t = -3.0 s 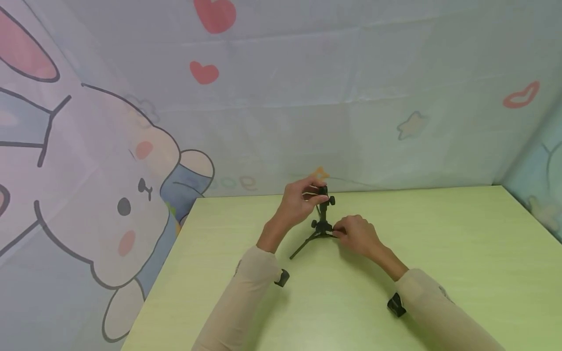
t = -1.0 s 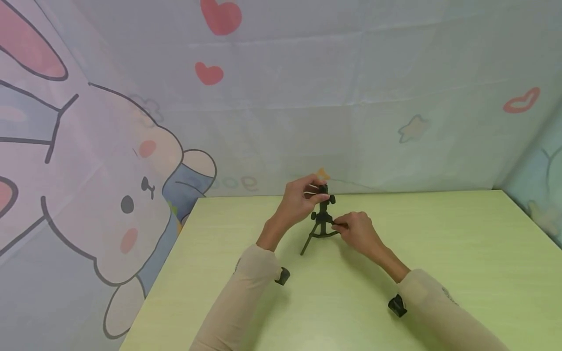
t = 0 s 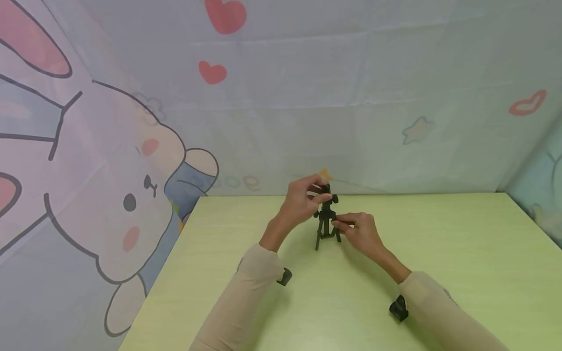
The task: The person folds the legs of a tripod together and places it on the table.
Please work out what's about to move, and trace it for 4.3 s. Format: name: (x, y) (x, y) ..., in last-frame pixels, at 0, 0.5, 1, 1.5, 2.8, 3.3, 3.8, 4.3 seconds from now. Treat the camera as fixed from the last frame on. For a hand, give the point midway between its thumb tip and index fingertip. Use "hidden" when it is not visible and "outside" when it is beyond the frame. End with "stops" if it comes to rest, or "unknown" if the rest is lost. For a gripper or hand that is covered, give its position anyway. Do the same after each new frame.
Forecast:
right hand: (327, 219) (326, 218) (324, 217) (324, 218) (325, 222) (325, 221) (327, 230) (328, 232)

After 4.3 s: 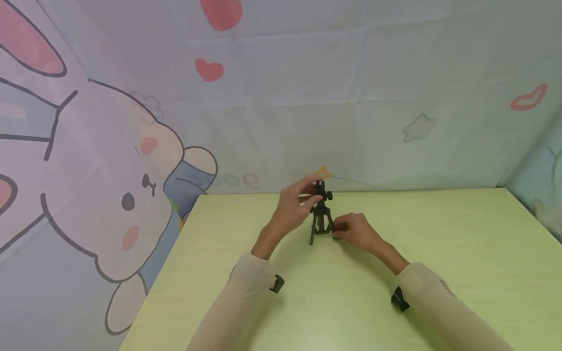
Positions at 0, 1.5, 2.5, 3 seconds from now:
left hand: (318, 187) (315, 230) stops

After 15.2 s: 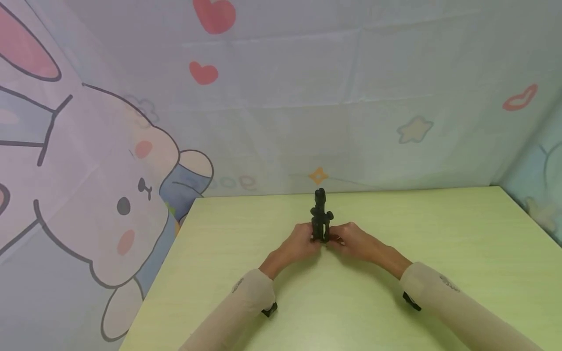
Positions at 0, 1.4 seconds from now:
left hand: (316, 236) (319, 204)

